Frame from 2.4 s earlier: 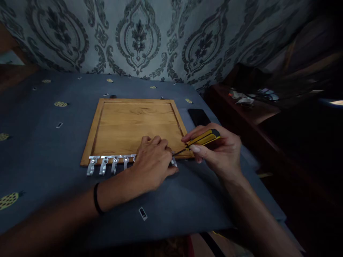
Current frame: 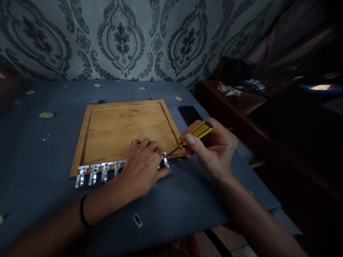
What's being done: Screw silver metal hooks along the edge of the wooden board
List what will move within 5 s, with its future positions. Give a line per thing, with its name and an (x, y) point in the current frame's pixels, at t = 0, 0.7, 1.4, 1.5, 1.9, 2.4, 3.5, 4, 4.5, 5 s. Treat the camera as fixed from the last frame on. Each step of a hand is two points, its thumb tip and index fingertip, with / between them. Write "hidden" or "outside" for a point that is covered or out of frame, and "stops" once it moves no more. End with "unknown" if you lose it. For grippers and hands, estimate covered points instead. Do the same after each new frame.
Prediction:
yellow and black screwdriver: (193, 136) (189, 141) (187, 140) (184, 140) (186, 142) (191, 140) (184, 143) (185, 142) (194, 137) (192, 138)
right hand: (182, 135)/(192, 140) (173, 146)/(183, 140) (175, 148)/(179, 129) (184, 142)/(177, 122) (180, 147)/(183, 135) (185, 142)/(191, 139) (186, 148)/(177, 135) (186, 143)/(181, 132) (196, 133)/(199, 132) (189, 132)/(191, 134)

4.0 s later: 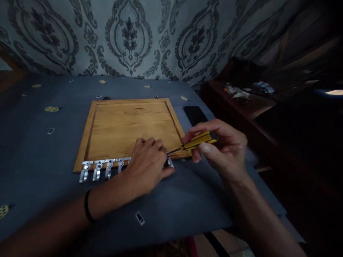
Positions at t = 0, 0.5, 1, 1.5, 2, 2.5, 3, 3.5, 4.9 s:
yellow and black screwdriver: (194, 143) (204, 138) (201, 139) (199, 141) (199, 143) (197, 143) (207, 136) (201, 139) (214, 133)
right hand: (195, 144)/(190, 132) (207, 133)/(210, 133) (199, 132)/(200, 135) (193, 139)/(197, 139) (187, 145)/(195, 139) (182, 149)/(197, 148) (194, 135)/(205, 138) (190, 137)/(199, 141) (199, 130)/(204, 139)

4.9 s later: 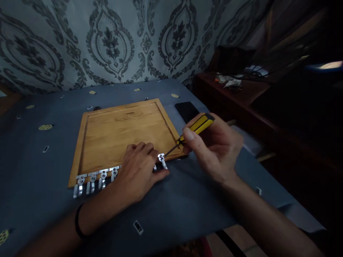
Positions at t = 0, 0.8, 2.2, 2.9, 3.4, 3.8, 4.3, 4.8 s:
yellow and black screwdriver: (193, 131) (180, 136) (183, 146) (186, 136) (182, 138) (180, 138) (179, 140) (195, 127)
left hand: (167, 171)/(158, 162) (166, 170)/(160, 159) (163, 167)/(160, 159) (164, 168)/(162, 157) (164, 167)/(163, 156) (163, 167)/(161, 157) (164, 167)/(160, 160) (164, 169)/(160, 161)
right hand: (177, 130)/(187, 139) (164, 141)/(177, 146) (166, 149)/(185, 157) (170, 138)/(187, 148) (168, 141)/(183, 149) (165, 145)/(177, 148) (168, 151)/(180, 151) (179, 130)/(186, 137)

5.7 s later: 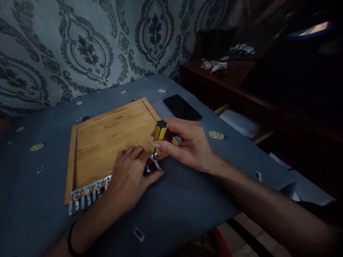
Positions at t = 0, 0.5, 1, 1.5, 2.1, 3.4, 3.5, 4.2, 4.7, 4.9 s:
yellow and black screwdriver: (160, 133) (158, 140) (159, 138) (167, 127) (160, 133) (184, 126) (176, 127) (162, 134) (157, 141) (156, 138)
right hand: (146, 142)/(166, 146) (142, 157)/(153, 144) (142, 151)/(160, 147) (149, 136)/(166, 140) (146, 143)/(164, 145) (161, 133)/(169, 137) (157, 130)/(168, 138) (146, 144)/(160, 147) (145, 157)/(153, 150) (143, 150)/(162, 149)

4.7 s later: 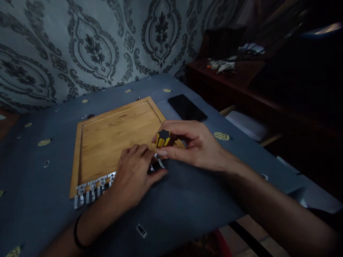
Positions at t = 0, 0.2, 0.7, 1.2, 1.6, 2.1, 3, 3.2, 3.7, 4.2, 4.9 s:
yellow and black screwdriver: (163, 140) (163, 137) (166, 133) (172, 132) (169, 132) (163, 138) (169, 134) (168, 134) (166, 139) stops
right hand: (152, 154)/(158, 148) (150, 148)/(168, 148) (150, 141)/(163, 144) (152, 140)/(166, 142) (150, 143)/(163, 144) (156, 152)/(158, 148) (152, 137)/(172, 140) (153, 138)/(170, 141) (148, 149)/(165, 146) (148, 149)/(161, 147) (148, 147)/(154, 143)

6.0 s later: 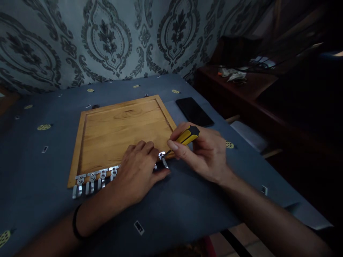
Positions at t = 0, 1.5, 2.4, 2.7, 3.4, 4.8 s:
yellow and black screwdriver: (184, 138) (181, 135) (181, 136) (179, 139) (195, 132) (219, 129)
right hand: (162, 144)/(171, 146) (165, 137)/(183, 149) (164, 145)/(164, 139) (164, 147)/(172, 150) (174, 131)/(180, 138) (206, 122)/(198, 125)

